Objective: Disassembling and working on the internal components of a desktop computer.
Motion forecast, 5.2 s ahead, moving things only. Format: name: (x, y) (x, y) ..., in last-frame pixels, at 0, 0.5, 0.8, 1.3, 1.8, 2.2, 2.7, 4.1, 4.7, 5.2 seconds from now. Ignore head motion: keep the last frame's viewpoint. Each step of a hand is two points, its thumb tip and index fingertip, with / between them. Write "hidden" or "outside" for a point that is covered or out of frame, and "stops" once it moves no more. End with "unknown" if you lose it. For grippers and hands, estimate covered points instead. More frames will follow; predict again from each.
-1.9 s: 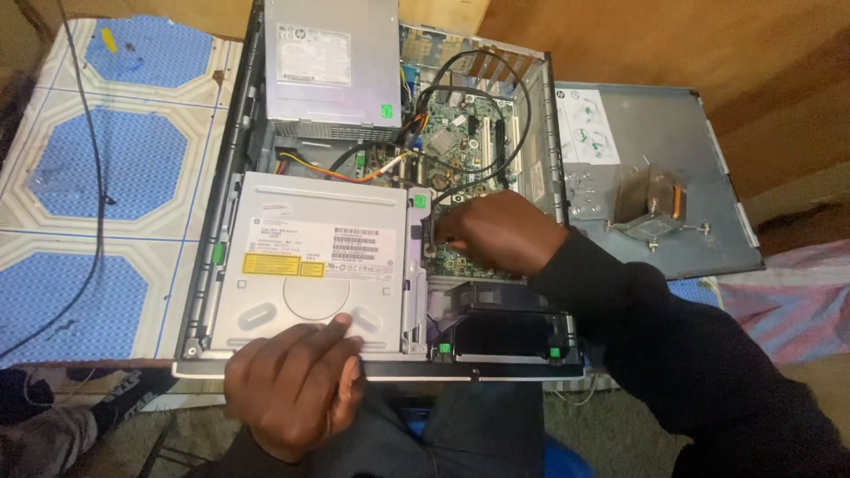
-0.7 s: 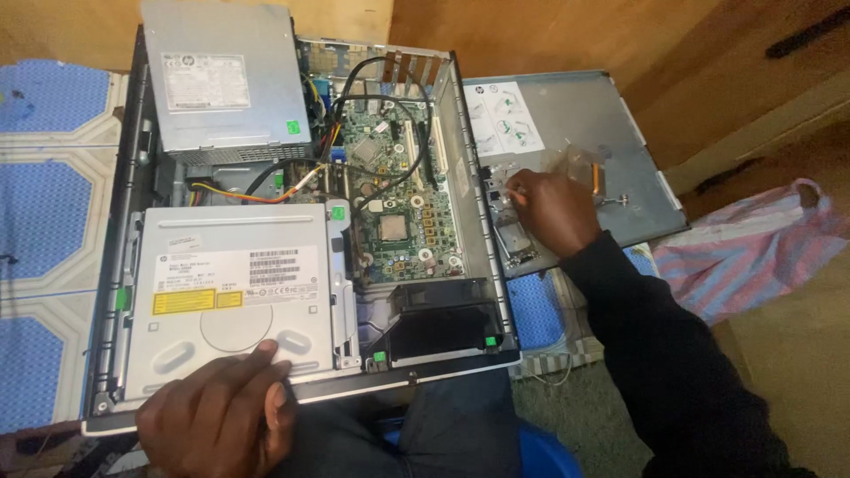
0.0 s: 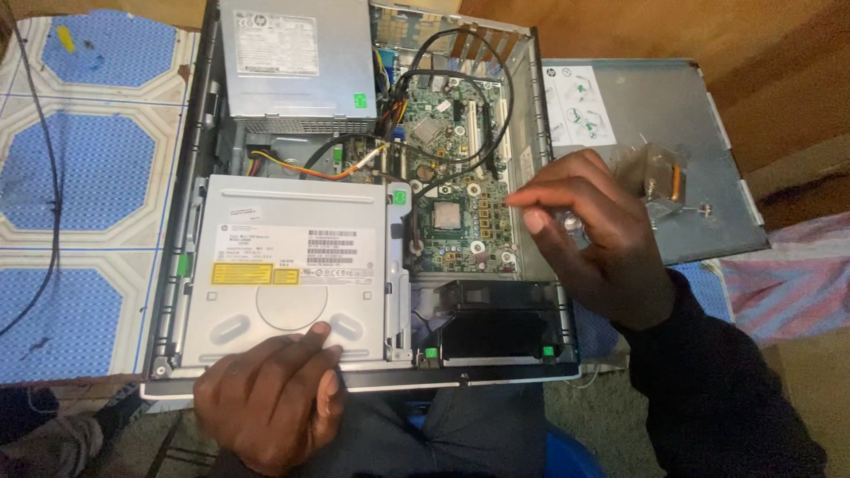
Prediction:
clear-handled screwdriver: (563, 220) (496, 218) (496, 217) (504, 205) (486, 208) (488, 205) (502, 192) (452, 131) (451, 141) (449, 143)
left hand: (335, 364)/(330, 348) (333, 370)/(329, 355) (333, 391)/(328, 372) (314, 436)/(321, 401) (309, 436)/(315, 403) (311, 440)/(315, 405) (314, 439)/(319, 404) (294, 434)/(305, 412) (295, 433)/(305, 406) (300, 429)/(310, 398)
right hand: (527, 220)/(517, 211) (480, 228)/(480, 223) (478, 223)/(480, 221) (491, 204)/(495, 210) (480, 211)/(479, 213) (484, 200)/(483, 213) (491, 196)/(492, 189) (449, 131)/(450, 121) (433, 152)/(445, 138) (437, 150)/(445, 144)

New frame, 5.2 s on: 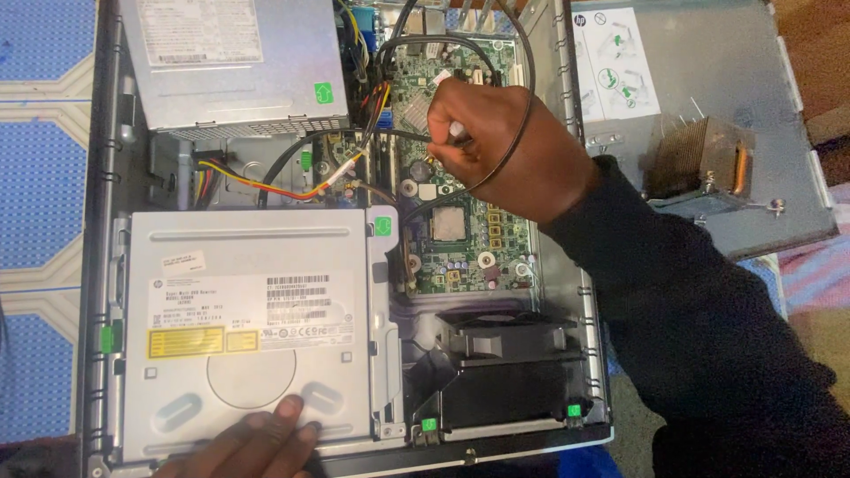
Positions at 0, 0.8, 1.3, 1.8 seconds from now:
clear-handled screwdriver: (453, 134) (451, 98) (453, 94) (433, 147)
left hand: (296, 462)/(304, 429) (276, 460)/(294, 428) (291, 468)/(301, 431) (296, 469)/(299, 429)
right hand: (437, 143)/(448, 136) (430, 103)/(448, 94) (434, 114)/(436, 80) (426, 179)/(423, 156)

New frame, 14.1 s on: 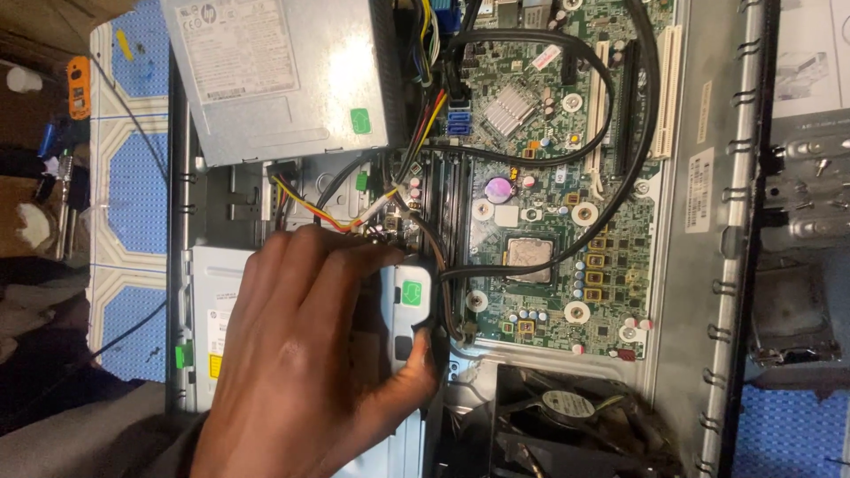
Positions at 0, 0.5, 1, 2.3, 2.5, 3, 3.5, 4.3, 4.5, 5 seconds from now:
clear-handled screwdriver: hidden hidden hidden outside (725, 453) (751, 431) (754, 412) outside outside outside
silver optical drive in hinged cage: (299, 365) (318, 391) (337, 400) (331, 390) (329, 388) (321, 415) (299, 460) (307, 447) (297, 409) (314, 383)
left hand: (421, 340)/(388, 246) (440, 329)/(389, 271) (404, 337)/(367, 260) (406, 295)/(298, 296) (401, 287)/(299, 298) (390, 327)/(293, 305) (381, 412)/(299, 291) (299, 354)/(211, 304) (216, 342)/(77, 288) (164, 371)/(141, 292)

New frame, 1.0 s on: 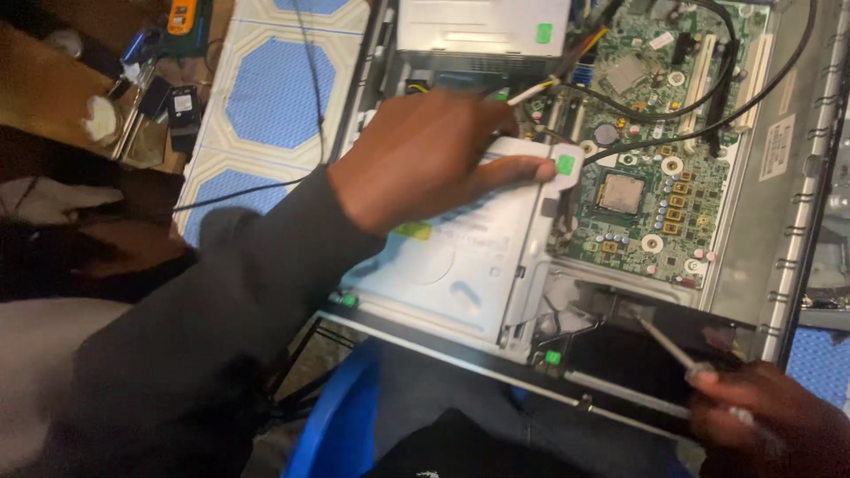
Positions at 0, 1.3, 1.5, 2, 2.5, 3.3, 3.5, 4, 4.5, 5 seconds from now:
clear-handled screwdriver: hidden (729, 365) (732, 366) (743, 377) (733, 397) (679, 394) (681, 397) (690, 427) (716, 184) (653, 172)
silver optical drive in hinged cage: (445, 246) (439, 239) (439, 237) (446, 239) (464, 227) (477, 214) (445, 214) (443, 215) (457, 213) (456, 205)
left hand: (541, 177)/(498, 140) (548, 147)/(444, 149) (542, 145)/(448, 147) (551, 148)/(454, 142) (570, 165)/(500, 101) (494, 140)/(458, 78) (416, 133)/(360, 48) (356, 155)/(342, 101) (338, 158)/(343, 89) (329, 134)/(360, 53)

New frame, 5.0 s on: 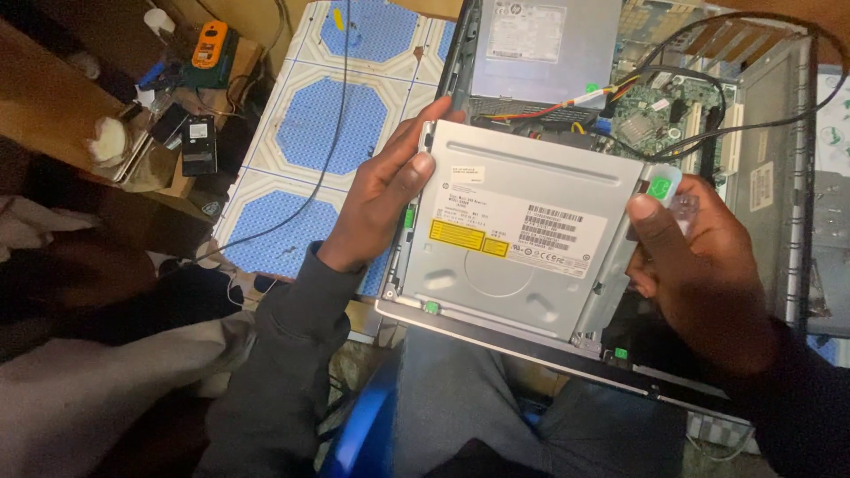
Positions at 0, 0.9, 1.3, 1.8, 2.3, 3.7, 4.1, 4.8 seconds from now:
clear-handled screwdriver: (683, 210) (676, 205) (667, 203) (674, 202) (701, 211) (699, 207) (715, 219) (739, 230)
left hand: (427, 166)/(445, 105) (441, 120)/(479, 121) (456, 128)/(490, 116) (460, 134)/(484, 100) (462, 130)/(490, 113) (456, 173)/(460, 124) (466, 183)/(437, 116) (422, 178)/(439, 120)
right hand: (638, 202)/(631, 202) (634, 190)/(610, 214) (627, 193)/(631, 240) (628, 194)/(619, 227) (652, 197)/(631, 204) (651, 202)/(626, 192) (661, 207)/(655, 175) (668, 203)/(664, 173)

